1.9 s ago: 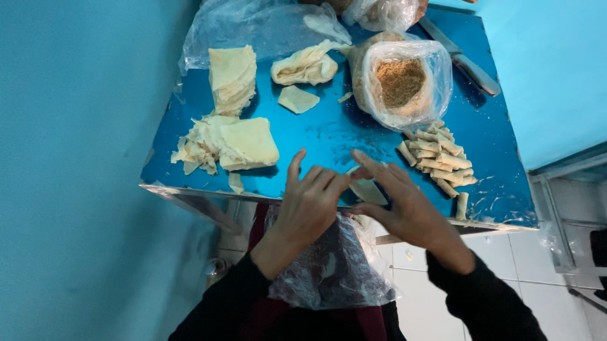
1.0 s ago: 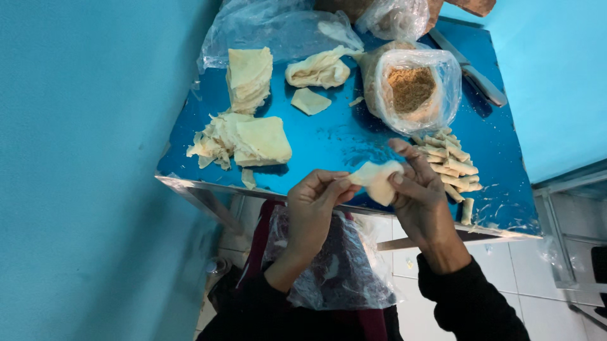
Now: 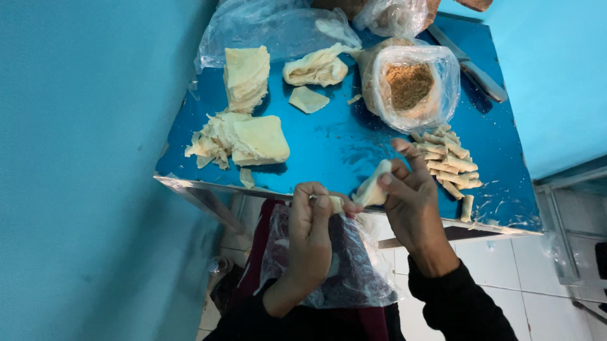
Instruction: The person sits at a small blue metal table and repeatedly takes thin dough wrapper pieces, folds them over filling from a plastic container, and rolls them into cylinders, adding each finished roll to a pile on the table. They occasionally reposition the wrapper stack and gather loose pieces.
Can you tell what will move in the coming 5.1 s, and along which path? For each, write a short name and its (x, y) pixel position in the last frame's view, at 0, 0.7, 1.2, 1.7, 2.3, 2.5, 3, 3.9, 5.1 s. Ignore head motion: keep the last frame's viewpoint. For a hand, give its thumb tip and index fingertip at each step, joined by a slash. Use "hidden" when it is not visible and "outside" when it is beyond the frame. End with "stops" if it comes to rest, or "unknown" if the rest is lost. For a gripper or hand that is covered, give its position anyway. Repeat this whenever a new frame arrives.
thin dough wrapper: (375, 185) (381, 179) (368, 181) (365, 182) (388, 193) (389, 181) (355, 167) (353, 173) (364, 174)
torn dough scrap: (335, 204) (348, 207) (341, 207) (279, 169) (192, 115) (188, 123) (179, 143) stops
left hand: (322, 197)/(329, 196) (365, 209)/(356, 199) (366, 197)/(358, 198) (350, 191)/(351, 203) (197, 121)/(201, 123) (207, 133)/(204, 127) (297, 165)/(293, 149) (335, 208)/(338, 185) (348, 215)/(350, 188)
right hand: (382, 179)/(393, 145) (393, 175)/(413, 143) (381, 182)/(404, 151) (357, 210)/(381, 156) (398, 214)/(401, 160) (405, 193)/(412, 141) (377, 194)/(369, 146) (551, 264)/(514, 226) (387, 169)/(363, 145)

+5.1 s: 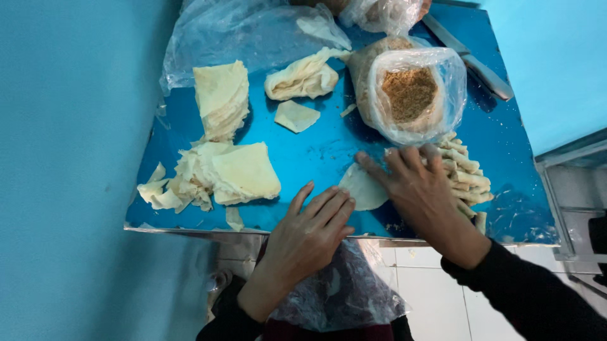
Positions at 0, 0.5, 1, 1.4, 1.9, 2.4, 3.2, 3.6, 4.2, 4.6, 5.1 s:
thin dough wrapper: (363, 187) (366, 186) (365, 187) (366, 187) (362, 188) (354, 184) (361, 182) (361, 182) (359, 181) (355, 176) (355, 171)
left hand: (350, 232)/(350, 203) (352, 232)/(351, 202) (349, 229)/(350, 203) (351, 227)/(350, 202) (336, 202)/(324, 188) (335, 194)/(328, 191) (344, 191)/(341, 188) (351, 204)/(353, 186) (342, 200)/(350, 190) (341, 181)/(344, 179) (342, 193)/(345, 187)
right hand: (387, 178)/(360, 155) (404, 186)/(369, 165) (453, 153)/(426, 137) (392, 91)/(399, 76) (410, 108)/(415, 92) (369, 189)/(361, 177) (389, 186)/(384, 158) (389, 189)/(375, 152) (375, 191)/(367, 153) (361, 182)/(350, 137) (371, 195)/(363, 156)

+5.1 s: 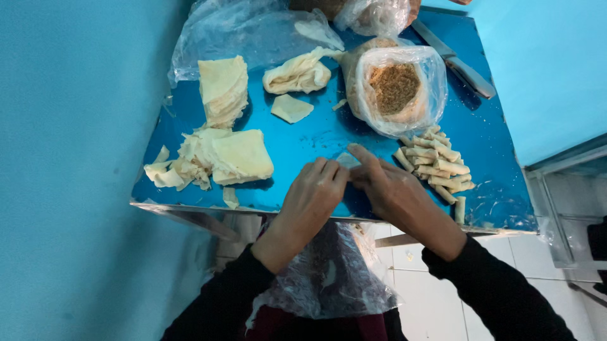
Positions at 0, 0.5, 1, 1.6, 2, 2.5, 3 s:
left hand: (335, 185)/(339, 179) (332, 167)/(332, 163) (335, 186)/(330, 171) (276, 160)/(261, 128) (263, 176)/(253, 139) (275, 175)/(259, 139) (244, 136)/(236, 117)
right hand: (363, 186)/(355, 148) (359, 172)/(347, 133) (366, 172)/(353, 142) (347, 154)/(346, 115) (460, 157)/(455, 120) (439, 135)/(433, 110) (287, 171)/(258, 97)

